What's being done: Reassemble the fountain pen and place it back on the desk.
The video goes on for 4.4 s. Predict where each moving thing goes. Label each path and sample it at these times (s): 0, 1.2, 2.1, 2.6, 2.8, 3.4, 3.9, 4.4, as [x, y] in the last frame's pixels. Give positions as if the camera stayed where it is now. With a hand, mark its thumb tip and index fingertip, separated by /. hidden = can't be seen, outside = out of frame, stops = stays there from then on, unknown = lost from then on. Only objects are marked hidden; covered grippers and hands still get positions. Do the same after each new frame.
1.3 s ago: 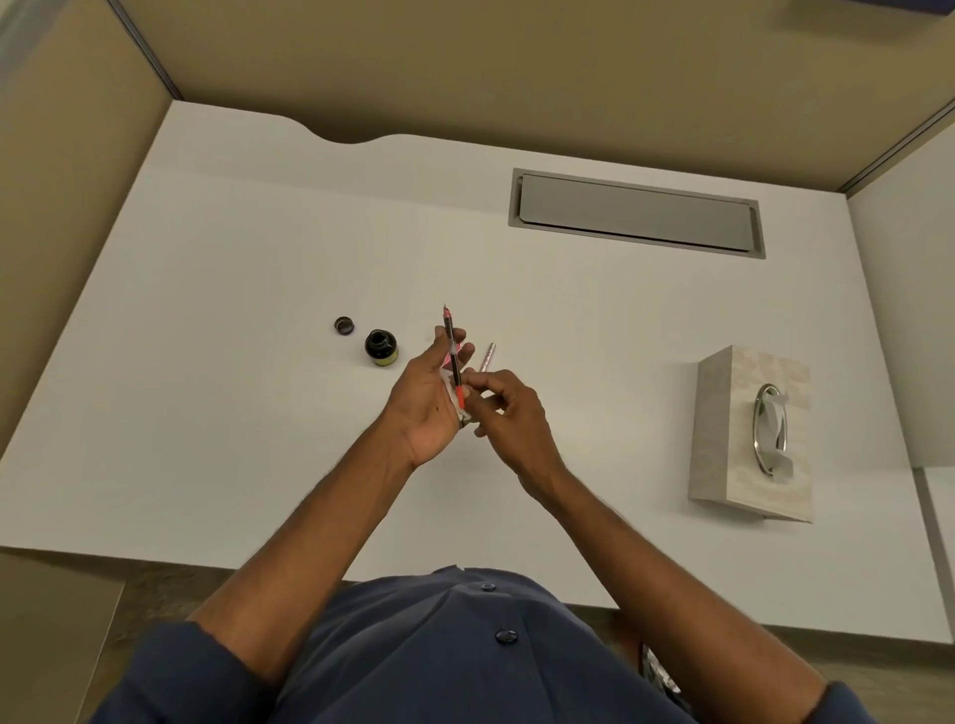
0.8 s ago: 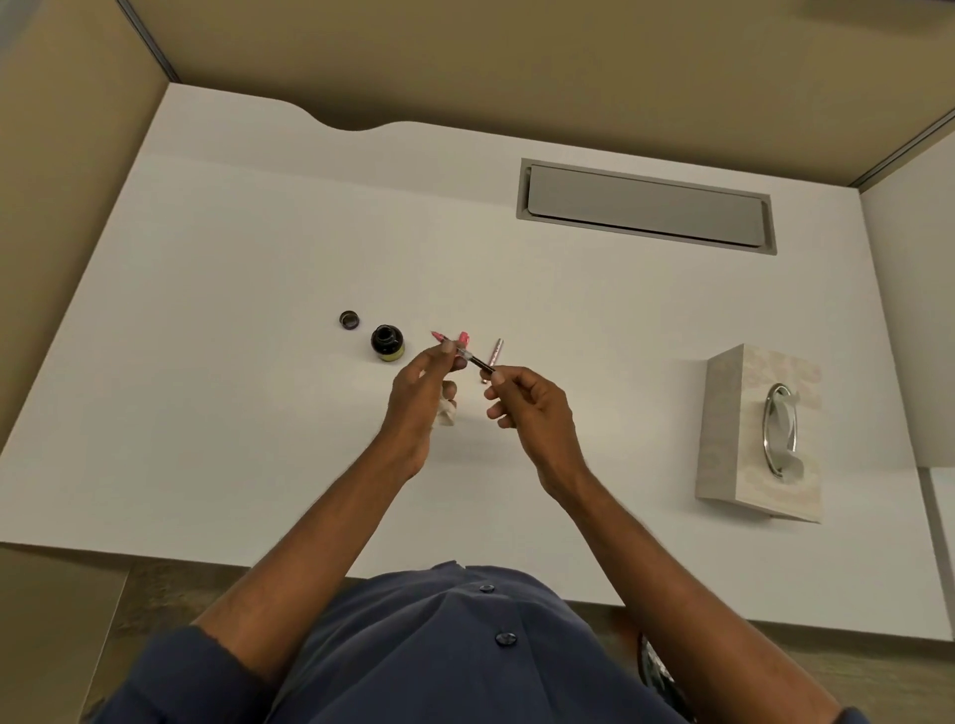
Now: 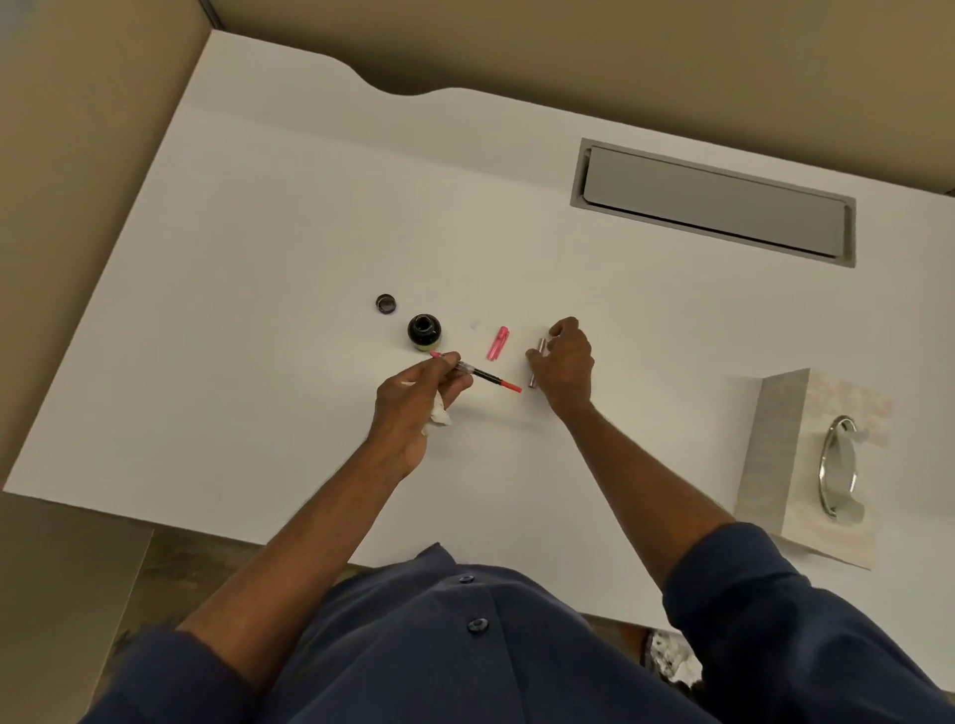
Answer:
silver-pink pen barrel: [537, 361] [572, 387] [536, 386] [532, 383] [537, 385] [521, 389] [530, 390] [521, 386]
crumpled white tissue: [439, 411] [449, 405] [470, 420] stops
left hand: [453, 361]/[459, 364] [464, 354]/[464, 350] [491, 365]/[494, 362] [488, 366]/[487, 371] [489, 370]/[490, 372] [483, 371]/[468, 382] [489, 372]/[476, 386] [484, 366]/[484, 373]
right hand: [535, 356]/[553, 341] [602, 400]/[607, 385] [584, 392]/[561, 411] [573, 393]/[580, 385] [587, 381]/[577, 381] [555, 403]/[562, 397] [579, 381]/[551, 410] [552, 396]/[543, 413]

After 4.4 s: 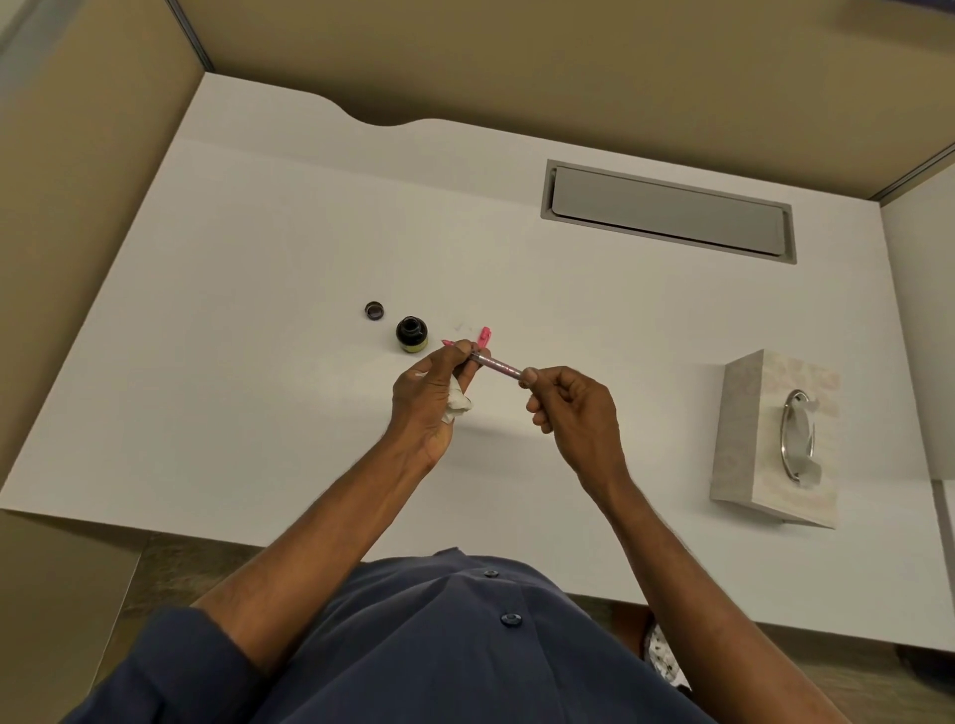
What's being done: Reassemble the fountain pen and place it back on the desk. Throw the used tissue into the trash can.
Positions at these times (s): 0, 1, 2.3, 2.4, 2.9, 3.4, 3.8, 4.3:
fountain pen nib section with ink converter: [472, 354] [519, 345] [513, 342] [513, 342] [513, 342] [513, 342] hidden hidden
silver-pink pen barrel: [504, 369] [525, 374] [506, 373] [506, 373] [506, 373] [506, 373] [506, 373] hidden
crumpled white tissue: [457, 400] hidden [515, 448] [526, 458] [587, 541] outside outside outside
left hand: [470, 350]/[469, 354] [465, 368]/[466, 358] [504, 383]/[542, 412] [514, 382]/[552, 420] [624, 514]/[642, 518] [714, 715]/[722, 676] outside outside
right hand: [532, 372]/[525, 389] [533, 380]/[531, 372] [515, 470]/[521, 422] [532, 472]/[531, 439] [602, 545]/[598, 532] outside outside outside

